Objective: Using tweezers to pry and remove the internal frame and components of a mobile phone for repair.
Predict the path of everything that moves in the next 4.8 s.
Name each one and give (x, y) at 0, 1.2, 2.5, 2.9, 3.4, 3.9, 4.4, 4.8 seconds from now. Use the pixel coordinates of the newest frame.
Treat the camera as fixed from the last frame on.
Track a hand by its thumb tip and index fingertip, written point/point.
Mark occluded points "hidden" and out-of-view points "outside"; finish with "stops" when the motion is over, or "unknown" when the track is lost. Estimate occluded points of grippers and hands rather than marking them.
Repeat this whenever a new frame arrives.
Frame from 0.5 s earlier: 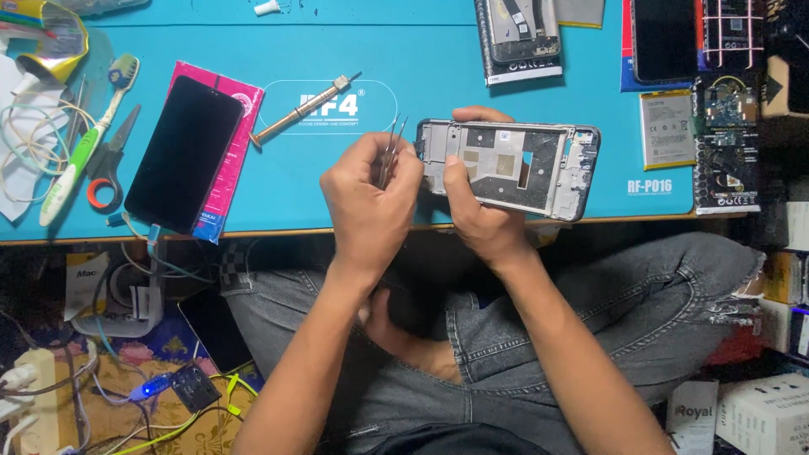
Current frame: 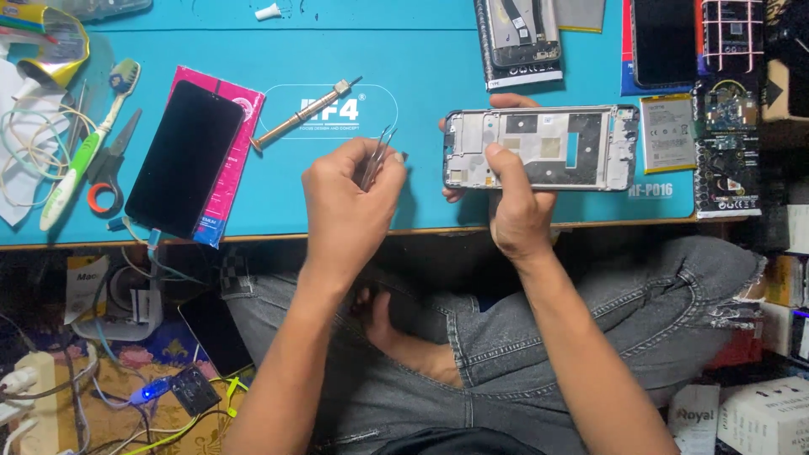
silver and black phone midframe: (541, 149) (540, 150) (527, 169) (529, 168) (525, 172) (529, 170) (529, 172) (524, 174)
metal tweezers: (375, 162) (407, 182) (415, 177) (407, 180) (415, 178) (410, 179) (407, 181) (415, 180)
left hand: (389, 162)/(398, 167) (426, 167)/(428, 171) stops
right hand: (490, 146)/(496, 103) (476, 148)/(485, 100) (452, 155)/(467, 124) (468, 155)/(482, 123) (460, 157)/(473, 126) (464, 157)/(474, 128) (469, 158)/(483, 126) (459, 161)/(468, 131)

